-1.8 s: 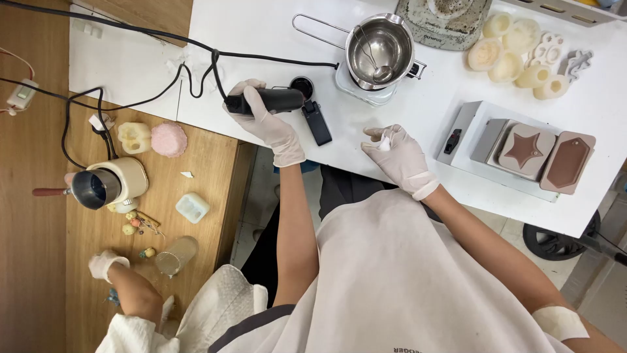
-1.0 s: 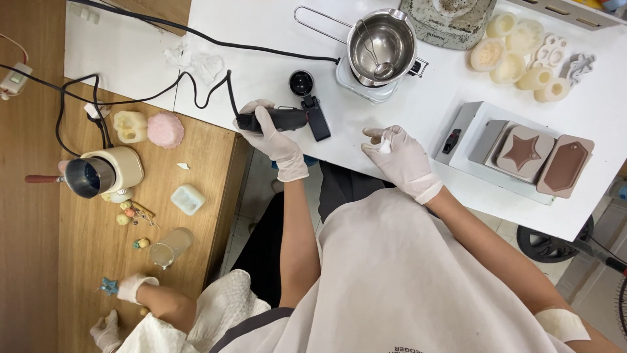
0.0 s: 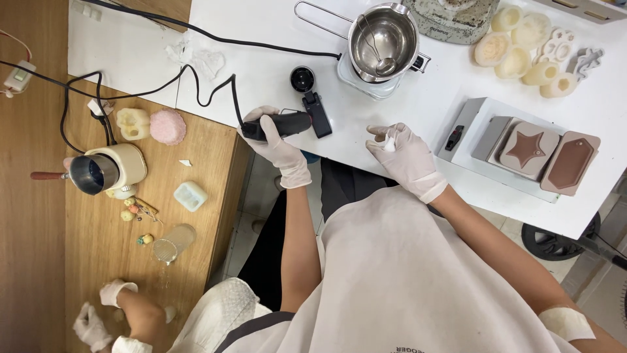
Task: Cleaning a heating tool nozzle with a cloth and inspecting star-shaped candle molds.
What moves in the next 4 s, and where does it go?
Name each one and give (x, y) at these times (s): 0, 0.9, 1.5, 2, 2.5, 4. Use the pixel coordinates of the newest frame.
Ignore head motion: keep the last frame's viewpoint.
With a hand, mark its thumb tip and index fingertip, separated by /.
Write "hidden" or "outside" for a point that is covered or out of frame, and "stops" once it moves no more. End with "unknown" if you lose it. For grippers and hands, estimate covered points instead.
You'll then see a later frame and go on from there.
black heat gun with red nozzle: (278, 126) (284, 108) (287, 119) (270, 113) (247, 125) (293, 134)
black folding handheld fan: (312, 102) (312, 102) (312, 102) (312, 102) (302, 91) (322, 94)
small white wiping cloth: (389, 143) (389, 144) (377, 138) (365, 127) hidden (409, 143)
left hand: (267, 117)/(258, 113) (267, 100)/(263, 96) (275, 122)/(266, 112) (258, 117)/(248, 106) (236, 128)/(226, 118) (286, 130)/(277, 123)
right hand: (369, 145)/(371, 133) (370, 146)/(372, 133) (358, 140)/(362, 129) (347, 135)/(354, 124) (303, 110)/(323, 85) (387, 142)/(395, 127)

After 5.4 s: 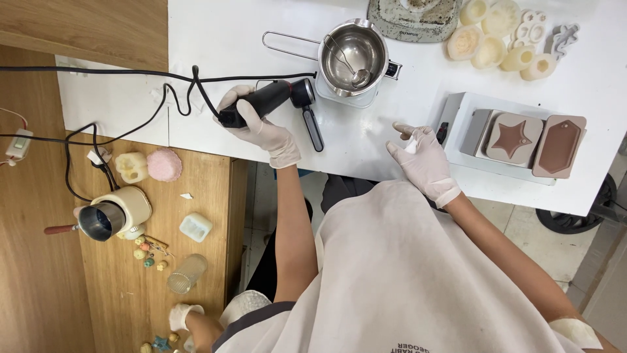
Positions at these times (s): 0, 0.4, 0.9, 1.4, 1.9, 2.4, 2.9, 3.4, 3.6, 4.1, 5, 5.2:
black heat gun with red nozzle: (258, 103) (277, 124) (278, 109) (265, 98) (267, 97) (281, 119) (268, 117) (279, 109) (265, 113) (220, 136) (223, 132) (221, 138)
small white wiping cloth: (411, 146) (412, 147) (415, 147) (416, 145) (415, 146) (414, 147) (413, 148) (410, 149) (411, 149) (408, 150) (396, 148) (399, 152)
left hand: (244, 102)/(237, 93) (264, 124)/(255, 117) (262, 108)/(255, 99) (247, 95)/(240, 87) (249, 93)/(241, 84) (267, 112)/(256, 107) (253, 107)/(244, 104) (271, 97)/(258, 94) (256, 99)/(244, 99) (177, 130)/(175, 128) (188, 135)/(201, 168) (238, 125)/(238, 139)
right hand: (389, 147)/(396, 127) (390, 148)/(397, 127) (392, 148)/(400, 126) (394, 146)/(402, 125) (393, 147)/(402, 127) (392, 149)/(400, 128) (391, 149)/(398, 130) (389, 152)/(395, 131) (389, 152)/(395, 132) (385, 152)/(389, 133) (375, 151)/(378, 135) (378, 153)/(383, 134)

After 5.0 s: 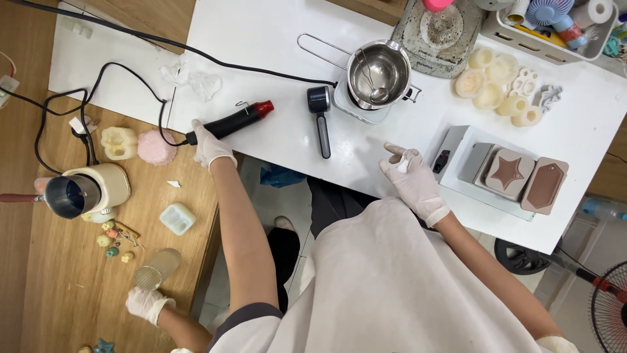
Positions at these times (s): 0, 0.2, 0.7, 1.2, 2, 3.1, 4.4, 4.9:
black folding handheld fan: (321, 121) (321, 121) (319, 126) (406, 112) (519, 82) (623, 77) outside outside
small white wiping cloth: (403, 166) (405, 170) (396, 183) (386, 130) (461, 141) (502, 142) outside (599, 159)
left hand: (194, 120)/(199, 157) (250, 119)/(245, 133) (319, 143)/(306, 140) (352, 131)/(377, 122) (437, 105)/(466, 85) (510, 132)/(512, 101) (526, 151)/(504, 119) (565, 154)/(556, 186)
right hand: (382, 165)/(386, 151) (386, 167)/(391, 150) (397, 169)/(388, 164) (398, 145)/(393, 131) (455, 169)/(472, 135) (478, 179)/(520, 140) (591, 176)/outside (602, 166)/outside

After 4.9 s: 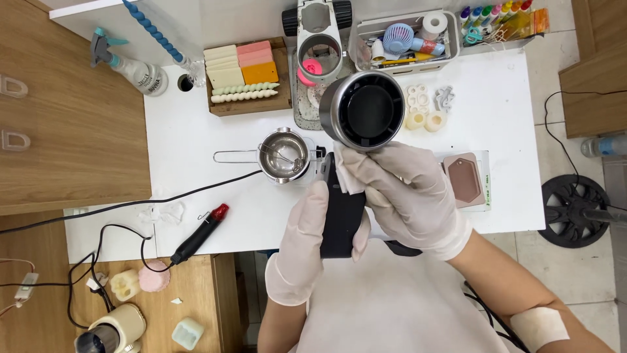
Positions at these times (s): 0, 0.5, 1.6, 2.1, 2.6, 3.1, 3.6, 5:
black folding handheld fan: (351, 167) (337, 140) (353, 160) (336, 144) (331, 126) (335, 126) (341, 150) (350, 156)
small white wiping cloth: (346, 174) (332, 238) (335, 201) (332, 197) (323, 231) (334, 214) (365, 170) (374, 217)
left hand: (311, 185)/(359, 196) (296, 160)/(336, 149) (325, 166)/(343, 149) (308, 151)/(325, 134) (311, 142)/(335, 144) (310, 140)/(332, 127) (328, 170)/(327, 141) (321, 159)/(344, 154)
right hand: (360, 174)/(345, 151) (350, 255)/(328, 238) (365, 206)/(341, 193) (345, 200)/(333, 184) (343, 240)/(330, 230) (356, 223)/(341, 202) (368, 189)/(371, 157) (382, 224)/(378, 210)

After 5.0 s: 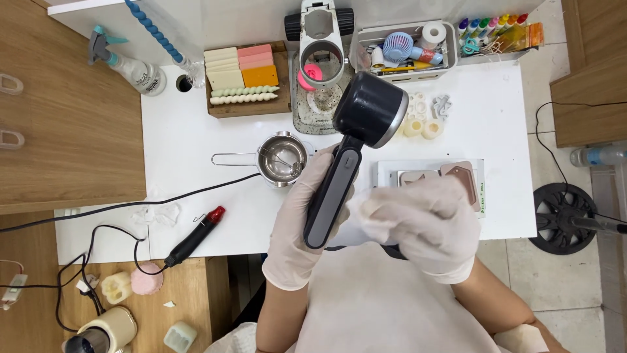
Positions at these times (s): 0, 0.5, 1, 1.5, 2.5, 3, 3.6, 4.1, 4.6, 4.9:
black folding handheld fan: (350, 157) (340, 142) (328, 124) (322, 120) (344, 125) (332, 142) (353, 148) (325, 144) (334, 156) (358, 154)
small white wiping cloth: (373, 218) (331, 178) (311, 177) (312, 148) (341, 154) (339, 172) (383, 142) (335, 213) (415, 187) (354, 173)
left hand: (321, 160)/(343, 155) (295, 145)/(327, 128) (299, 139)/(329, 122) (295, 135)/(324, 119) (287, 173)/(331, 124) (326, 179)/(292, 132) (368, 203)/(319, 131) (302, 164)/(304, 122) (362, 186)/(338, 145) (369, 194)/(330, 138)
right hand: (381, 225)/(377, 211) (352, 186)/(336, 167) (335, 215)/(317, 166) (341, 187)/(318, 142) (354, 210)/(350, 151) (356, 204)/(351, 180) (392, 152)/(382, 124) (358, 223)/(337, 211) (430, 200)/(424, 170) (374, 192)/(354, 170)

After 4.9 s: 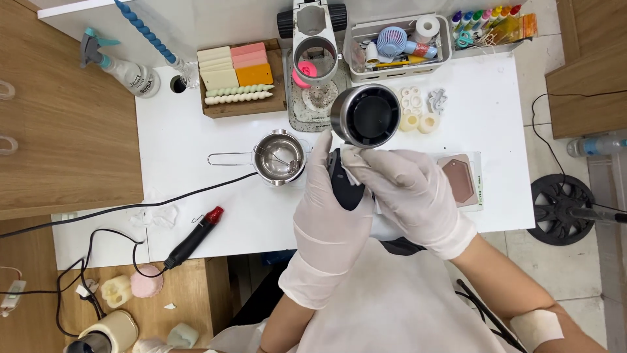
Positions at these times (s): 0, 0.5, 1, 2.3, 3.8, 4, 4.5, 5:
black folding handheld fan: (354, 147) (370, 154) (345, 153) (333, 158) (339, 159) (336, 167) (351, 180) (342, 182)
small white wiping cloth: (351, 167) (372, 179) (356, 140) (337, 170) (343, 189) (375, 216) (346, 178) (374, 219)
left hand: (367, 188)/(325, 132) (368, 193)/(330, 140) (351, 186)/(329, 150) (359, 183)/(300, 134) (371, 197)/(320, 169) (363, 197)/(294, 156) (325, 219)/(306, 148) (287, 211)/(302, 142)
right hand: (371, 186)/(351, 163) (369, 169)/(361, 163) (385, 169)/(356, 134) (363, 182)/(342, 167) (352, 203)/(345, 190) (388, 212)/(383, 203) (360, 201)/(348, 166) (383, 238)/(373, 205)

